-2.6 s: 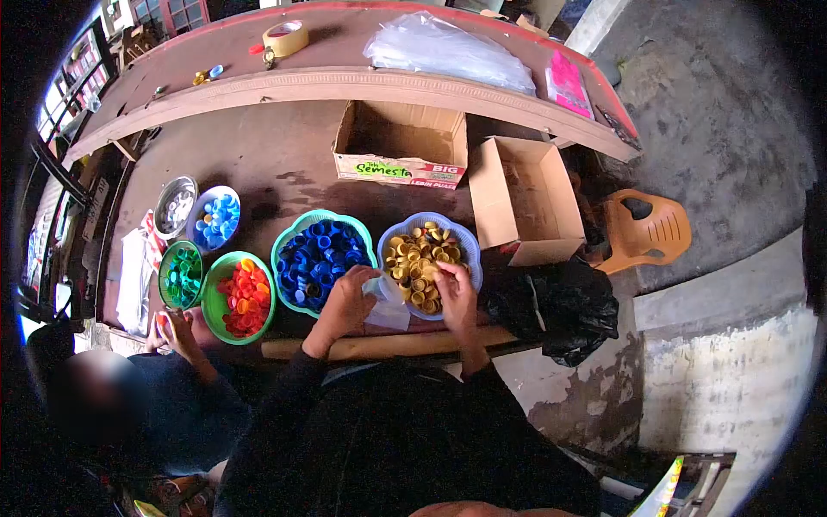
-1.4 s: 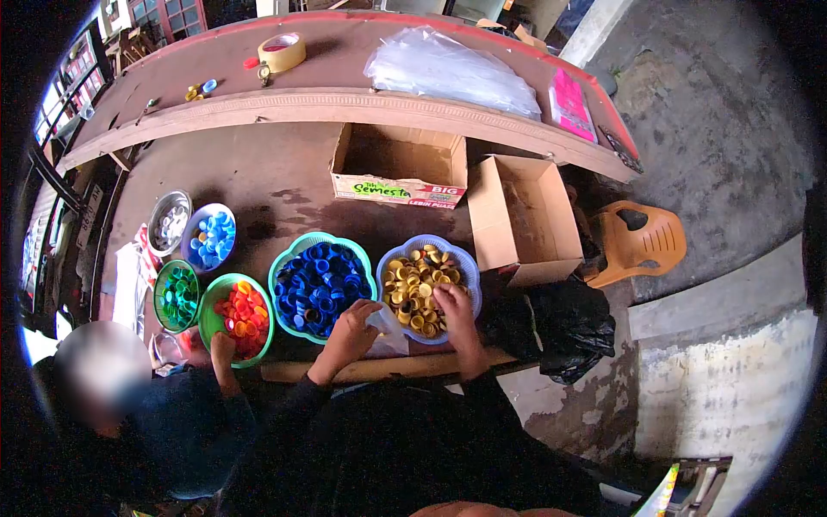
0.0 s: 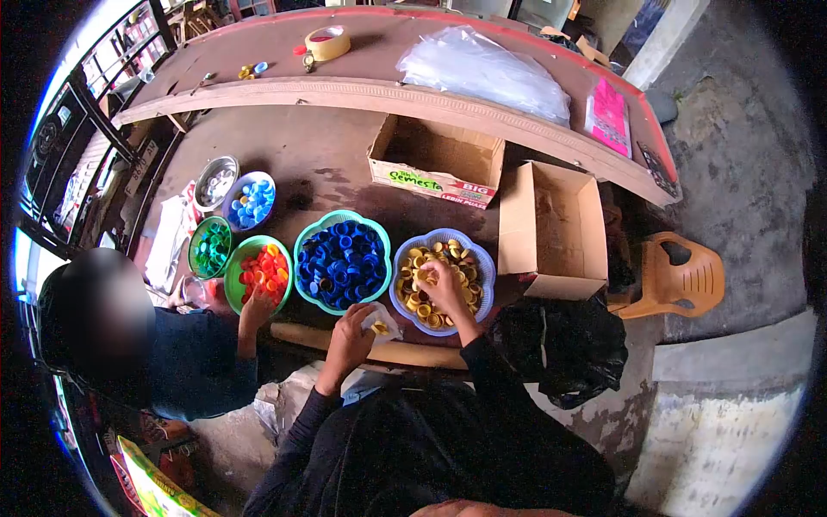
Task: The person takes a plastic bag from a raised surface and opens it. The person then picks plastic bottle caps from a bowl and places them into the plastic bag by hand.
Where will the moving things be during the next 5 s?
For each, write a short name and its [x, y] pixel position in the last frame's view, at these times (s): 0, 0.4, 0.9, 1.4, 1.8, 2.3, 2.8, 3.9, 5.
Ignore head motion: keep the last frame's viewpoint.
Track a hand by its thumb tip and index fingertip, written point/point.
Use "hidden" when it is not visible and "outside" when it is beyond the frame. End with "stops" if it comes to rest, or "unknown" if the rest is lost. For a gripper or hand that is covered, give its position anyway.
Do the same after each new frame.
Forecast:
small clear plastic bag: [380, 324] [406, 321] [393, 329] [399, 322] [410, 331] [390, 331] [399, 325] stops
left hand: [366, 331]/[374, 308] [398, 327]/[403, 305] [379, 337]/[382, 312] [387, 326]/[391, 303] [399, 335]/[406, 311] [376, 345]/[379, 316] [387, 333]/[391, 307] stops
right hand: [416, 280]/[422, 268] [413, 330]/[410, 314] [419, 283]/[415, 277] [427, 299]/[429, 291] [421, 328]/[414, 317] [419, 272]/[415, 262] [450, 273]/[450, 263] [440, 286]/[442, 279] [428, 282]/[432, 277]

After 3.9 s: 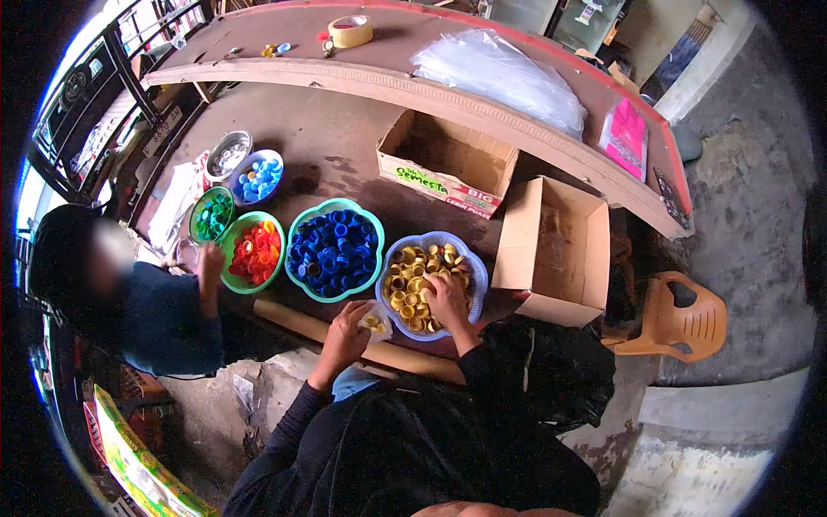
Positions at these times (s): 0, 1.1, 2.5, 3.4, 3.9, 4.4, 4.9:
right hand: [426, 289]/[430, 282] [416, 283]/[421, 278] [422, 274]/[419, 265] [432, 278]/[430, 270] [433, 290]/[442, 275] [439, 286]/[445, 269] [430, 285]/[431, 277]

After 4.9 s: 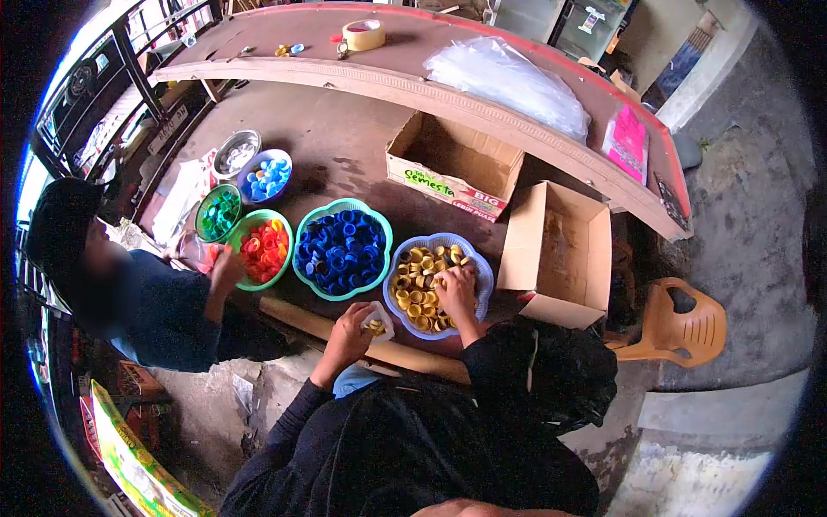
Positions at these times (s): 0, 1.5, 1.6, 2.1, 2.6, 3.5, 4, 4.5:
right hand: [437, 285]/[438, 277] [429, 282]/[432, 282] [427, 287]/[430, 286] [411, 294]/[412, 289] [427, 281]/[428, 279] [404, 308]/[406, 305] [423, 290]/[424, 290] [446, 287]/[448, 284]

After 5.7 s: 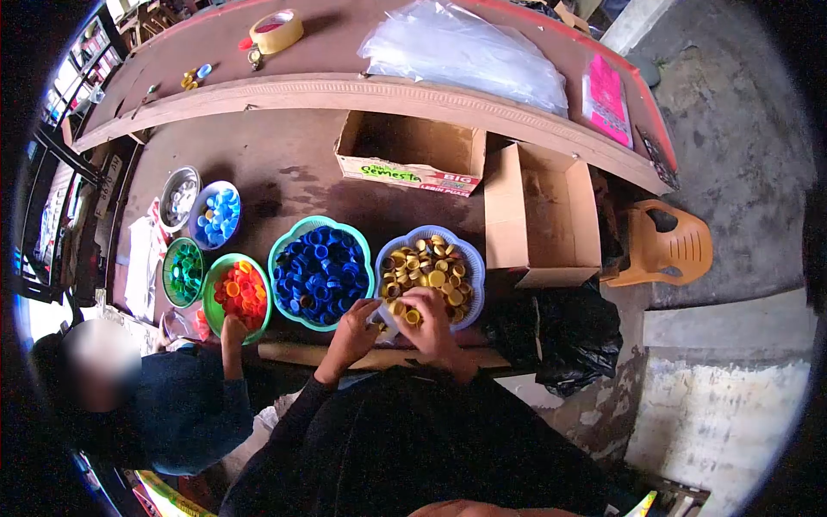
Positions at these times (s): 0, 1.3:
handful of gold bottle caps: [407, 314] [367, 330]

